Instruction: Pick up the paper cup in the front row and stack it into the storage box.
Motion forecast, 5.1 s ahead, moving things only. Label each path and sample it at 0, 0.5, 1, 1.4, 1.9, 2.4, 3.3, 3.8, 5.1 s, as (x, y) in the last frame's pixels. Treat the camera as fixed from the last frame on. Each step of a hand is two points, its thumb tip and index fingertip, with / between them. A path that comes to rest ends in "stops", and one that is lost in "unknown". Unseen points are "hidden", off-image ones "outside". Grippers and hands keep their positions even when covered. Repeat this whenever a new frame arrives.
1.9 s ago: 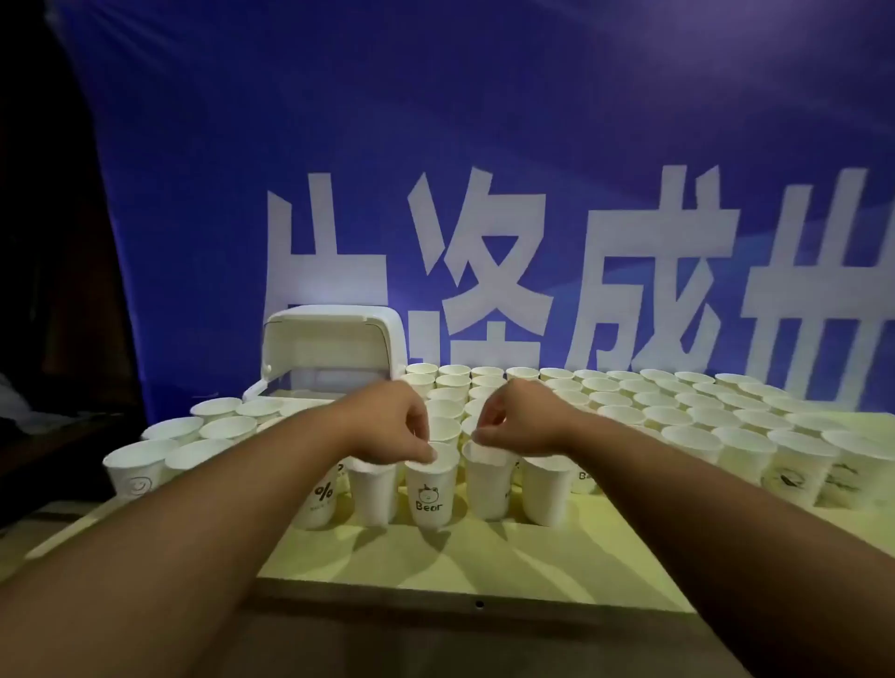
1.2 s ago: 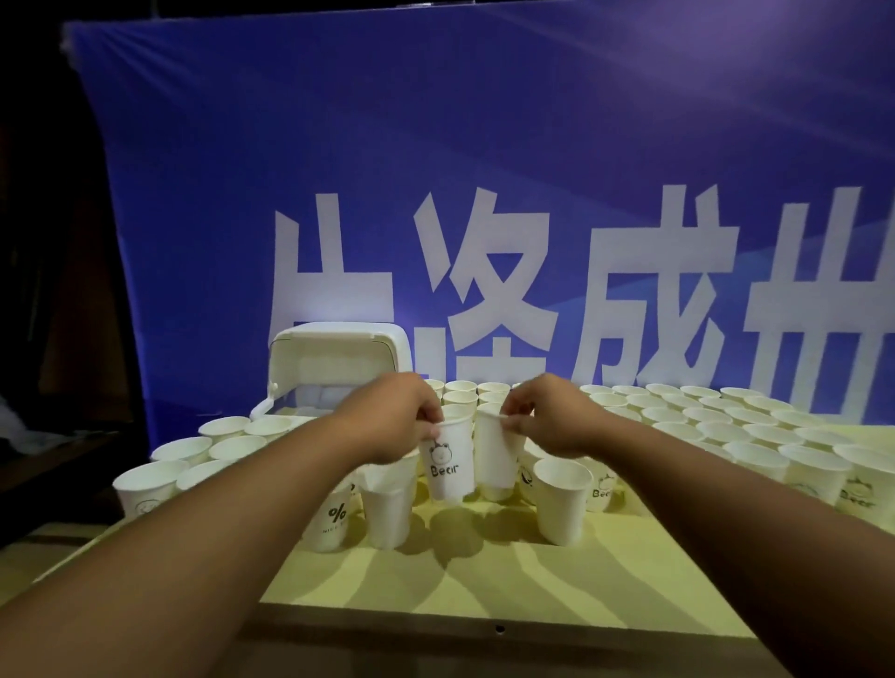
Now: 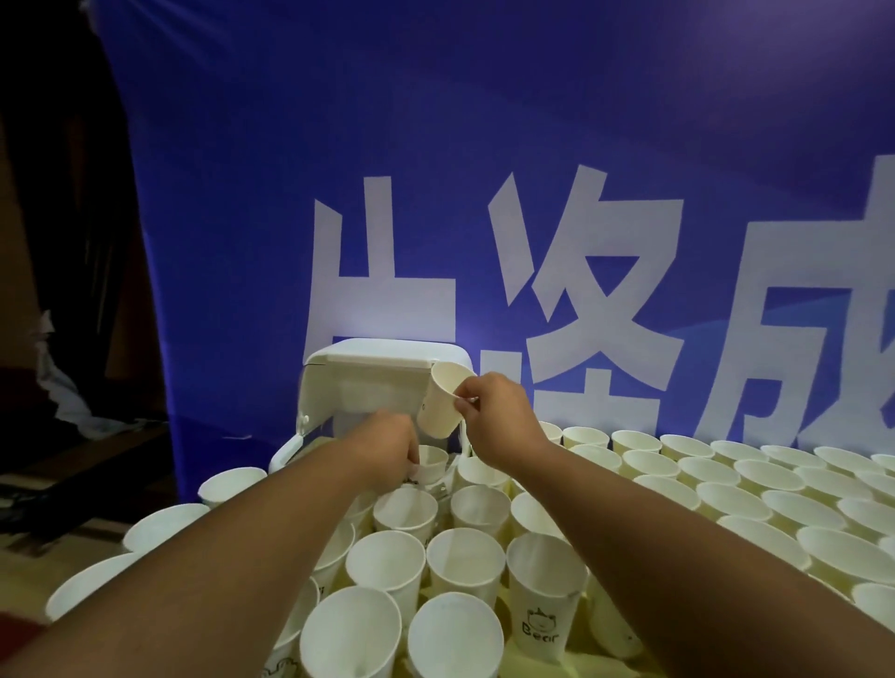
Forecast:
white paper cup: (442, 400) (415, 456) (416, 471) (416, 471) (416, 471) hidden hidden hidden hidden
white paper cup with percent sign: (351, 643) (351, 643) (351, 643) (351, 643) (375, 660) (395, 459) (425, 461) hidden hidden
white paper cup with small drawing: (456, 643) (456, 643) (456, 643) (456, 643) (454, 664) (478, 481) (446, 394) (413, 444) (413, 528)
white paper cup with cartoon animal: (287, 636) (287, 636) (287, 636) (287, 636) (287, 636) (287, 636) (287, 636) (287, 636) (354, 643)
left hand: (418, 467)/(419, 461) (390, 460)/(392, 470) (391, 513)/(379, 526) (389, 608)/(358, 618) outside/(365, 669) (374, 439)/(367, 452) (414, 461)/(414, 460) (377, 461)/(365, 476) (343, 660)/(327, 668)
right hand: (456, 402)/(455, 393) (436, 466)/(426, 458) (429, 478)/(423, 473) (415, 584)/(431, 582) outside/(451, 673) (486, 447)/(481, 453) (458, 397)/(458, 389) (428, 456)/(422, 443) (700, 671)/(722, 628)

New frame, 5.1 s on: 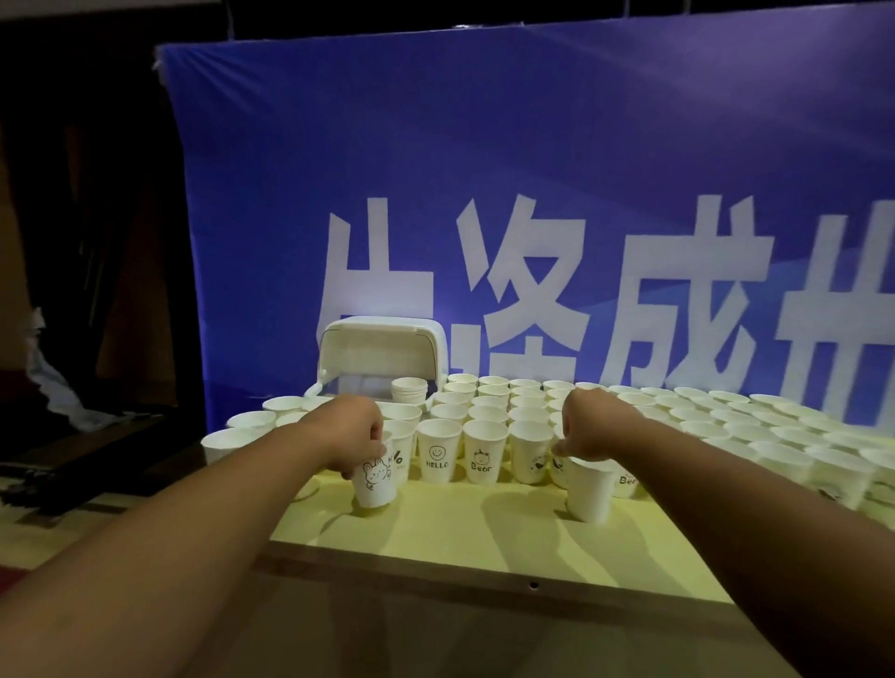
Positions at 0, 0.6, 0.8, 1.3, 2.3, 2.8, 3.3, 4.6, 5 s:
white paper cup with cartoon animal: (373, 475) (405, 439) (407, 406) (400, 355) hidden hidden hidden hidden hidden
white paper cup with small drawing: (590, 488) (536, 442) (487, 395) (437, 345) (402, 368) (399, 370) (396, 373) hidden hidden
white paper cup with HELLO smiley: hidden hidden hidden hidden hidden (237, 457) (232, 466) (407, 360) (412, 373)
white paper cup with rabbit drawing: (289, 475) (289, 475) (289, 475) (289, 475) (289, 475) (289, 475) (280, 465) (437, 317) (419, 331)
left hand: (377, 447)/(369, 452) (410, 405)/(399, 415) (405, 375)/(397, 384) (393, 352)/(390, 359) (370, 383)/(373, 390) (311, 393)/(309, 401) (241, 446)/(241, 440) (401, 352)/(402, 357) (390, 377)/(404, 367)
right hand: (550, 448)/(562, 430) (526, 403)/(528, 400) (490, 362)/(490, 362) (446, 334)/(447, 333) (414, 379)/(406, 371) (376, 378)/(369, 362) (295, 453)/(283, 437) (444, 314)/(444, 309) (427, 331)/(424, 328)

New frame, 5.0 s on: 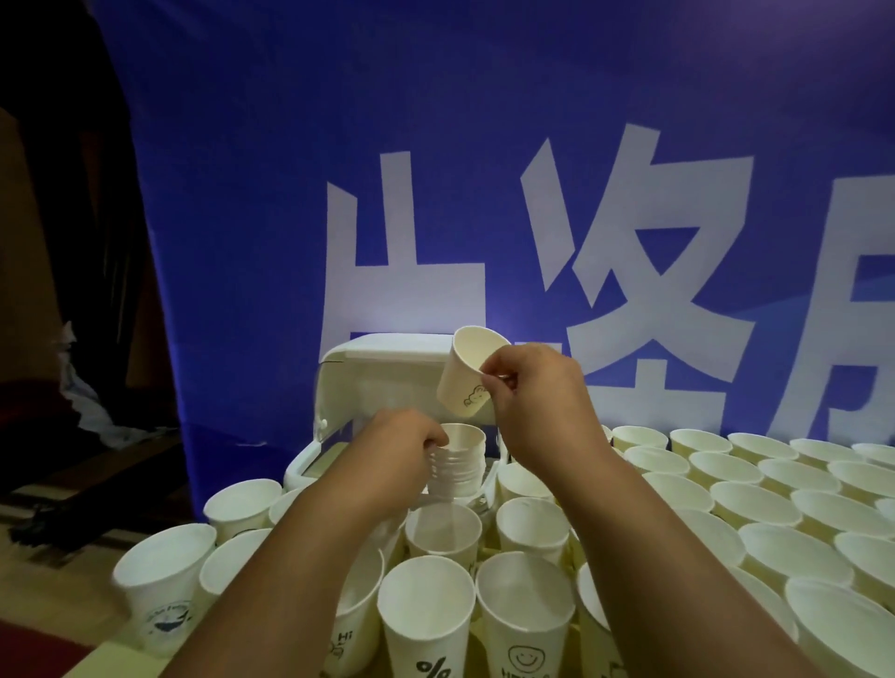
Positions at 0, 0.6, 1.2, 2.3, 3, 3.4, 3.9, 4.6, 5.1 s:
white paper cup with rabbit drawing: (471, 372) (455, 421) (450, 426) (444, 447) hidden hidden hidden hidden hidden
white paper cup with Hi cartoon: (352, 615) (352, 615) (352, 615) (344, 627) (388, 438) (413, 385) (455, 442) hidden hidden
white paper cup with percent sign: (427, 619) (427, 619) (427, 619) (420, 648) (463, 412) (487, 383) (478, 370) (451, 439) (445, 439)
left hand: (421, 454)/(445, 429) (426, 449)/(417, 470) (424, 459)/(441, 405) (357, 625)/(361, 598) (381, 419)/(386, 430) (405, 395)/(409, 405) (446, 464)/(450, 435) (433, 450)/(436, 400) (418, 447)/(432, 403)
right hand: (487, 373)/(480, 367) (488, 449)/(466, 427) (473, 462)/(457, 420) (407, 657)/(417, 613) (483, 383)/(477, 391) (506, 375)/(504, 363) (503, 382)/(493, 365) (484, 462)/(458, 425) (470, 476)/(452, 409)

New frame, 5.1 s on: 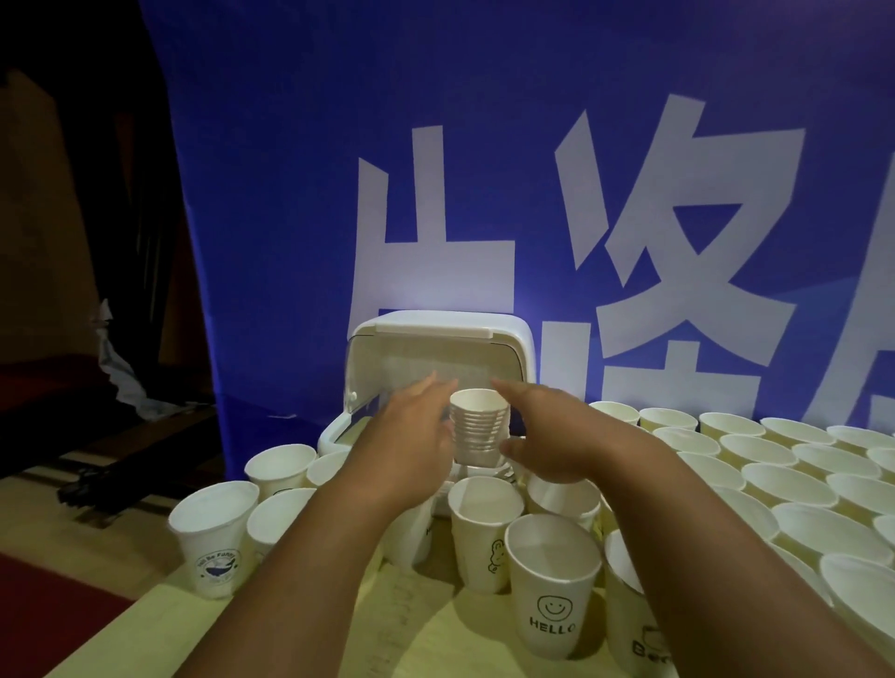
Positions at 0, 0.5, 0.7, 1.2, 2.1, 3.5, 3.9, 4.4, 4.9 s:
white paper cup with whale logo: (215, 537) (215, 537) (156, 598) (151, 573) (473, 374) hidden hidden hidden hidden
white paper cup with HELLO smiley: (277, 523) (277, 523) (281, 559) (309, 524) (528, 318) (477, 400) stops
white paper cup with HELLO smiley: (326, 472) (326, 472) (326, 472) (326, 472) (326, 472) hidden (335, 512) (347, 494) (424, 356)
white paper cup with black lettering: (411, 531) (411, 531) (411, 531) (411, 531) (411, 531) (411, 531) (411, 531) (399, 488) (519, 344)
left hand: (450, 417)/(463, 375) (253, 456)/(259, 469) (230, 495)/(232, 505) (236, 462)/(237, 483) (457, 383)/(460, 373) (433, 417)/(448, 387) (341, 457)/(351, 457) (365, 446)/(370, 443) (417, 366)/(419, 370)
right hand: (499, 447)/(482, 382) (364, 482)/(356, 488) (310, 539)/(283, 493) (327, 485)/(334, 502) (546, 318)/(542, 304) (488, 436)/(478, 365) (406, 519)/(406, 510) (404, 490)/(404, 482) (545, 333)/(544, 303)

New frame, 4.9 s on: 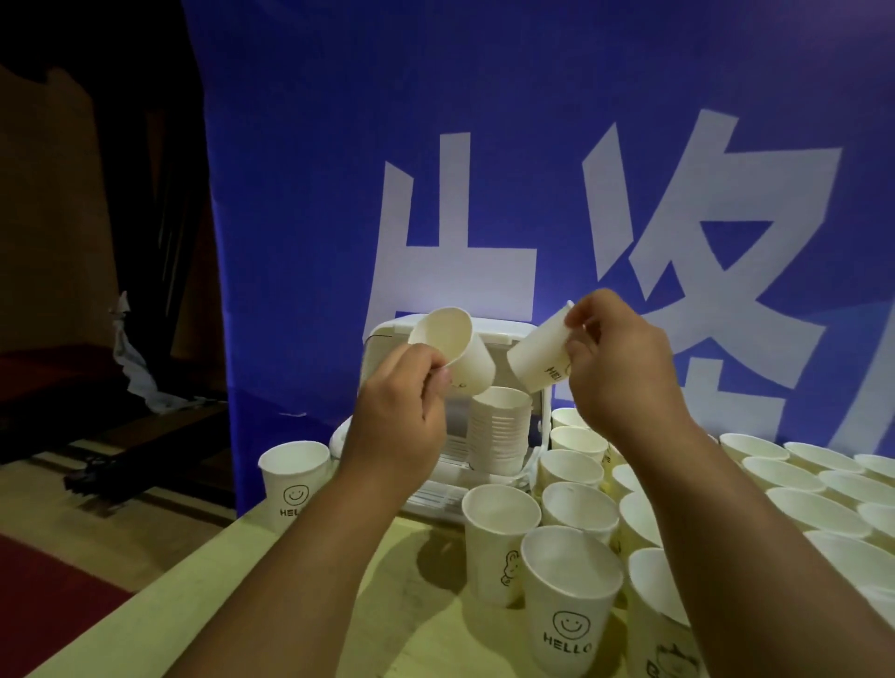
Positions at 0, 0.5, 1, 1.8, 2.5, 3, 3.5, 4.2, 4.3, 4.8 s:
white paper cup with HELLO smiley: (454, 352) (492, 371) (504, 387) hidden hidden hidden hidden hidden hidden hidden
white paper cup with black lettering: (547, 348) (570, 331) (559, 325) (500, 371) (498, 397) (503, 397) (503, 397) (503, 397) hidden hidden
white paper cup with HELLO smiley: (294, 482) (294, 482) (294, 482) (294, 482) (294, 482) (322, 492) (348, 501) (495, 339) (505, 355) (520, 347)
white paper cup with rabbit drawing: (499, 542) (499, 542) (499, 542) (499, 542) (499, 542) (502, 556) (493, 530) (579, 350) (586, 342) (592, 332)
left hand: (438, 368)/(440, 371) (476, 380)/(482, 375) (485, 398)/(489, 384) (488, 441)/(492, 339) (472, 437)/(482, 373) (351, 439)/(343, 432) (356, 448)/(348, 421) (466, 347)/(463, 349) (469, 359)/(471, 352) (481, 358)/(482, 347)
right hand: (570, 340)/(570, 310) (583, 326)/(598, 297) (576, 321)/(582, 302) (523, 404)/(488, 381) (515, 451)/(503, 379) (458, 506)/(486, 488) (481, 497)/(477, 483) (599, 335)/(599, 316) (605, 334)/(609, 309) (611, 320)/(616, 301)

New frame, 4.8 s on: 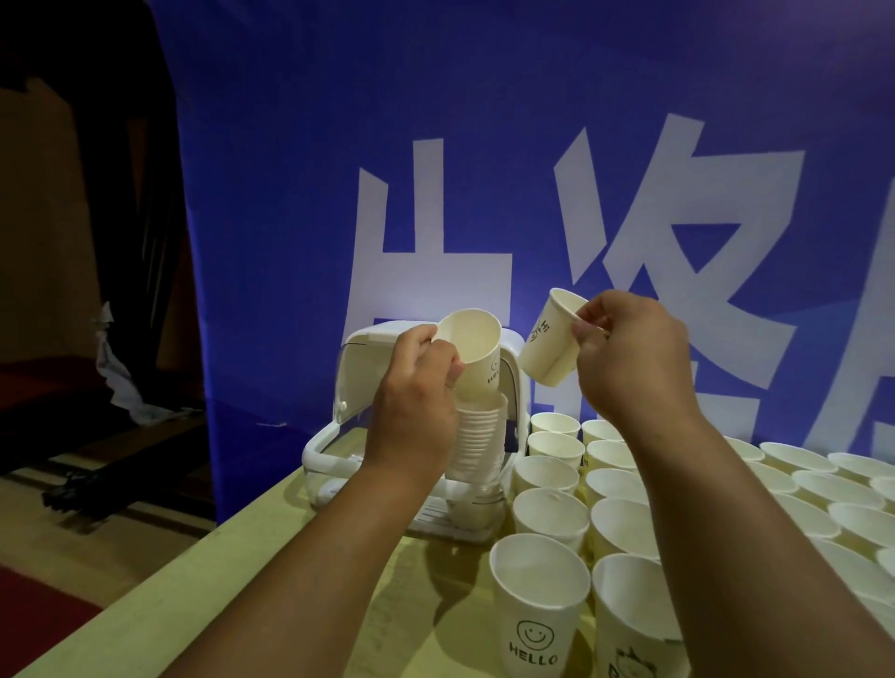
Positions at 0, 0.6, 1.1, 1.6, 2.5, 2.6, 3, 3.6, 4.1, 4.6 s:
white paper cup with HELLO smiley: (470, 355) (480, 401) hidden hidden hidden hidden hidden hidden hidden hidden
white paper cup with rabbit drawing: (555, 337) (533, 327) (475, 372) (473, 398) (474, 397) (474, 397) (474, 397) hidden hidden hidden
white paper cup with HELLO smiley: (537, 605) (537, 605) (537, 605) (537, 605) (532, 610) (528, 600) (466, 545) (443, 350) (465, 370) hidden
white paper cup with whale logo: (550, 517) (550, 517) (550, 517) (550, 517) (554, 529) (552, 525) (541, 546) (541, 359) (552, 309) (493, 355)
left hand: (450, 365)/(451, 353) (460, 415)/(469, 402) (491, 426)/(431, 328) (474, 418)/(447, 362) (485, 588)/(514, 577) (486, 586)/(505, 576) (443, 509)/(441, 511) (402, 353)/(411, 360) (449, 381)/(457, 366) (478, 404)/(449, 343)
right hand: (578, 324)/(584, 305) (552, 325)/(557, 308) (499, 388)/(487, 370) (511, 454)/(483, 389) (541, 528)/(530, 510) (550, 531)/(532, 512) (542, 510)/(532, 487) (564, 338)/(556, 329) (584, 303)/(580, 290) (526, 352)/(506, 343)

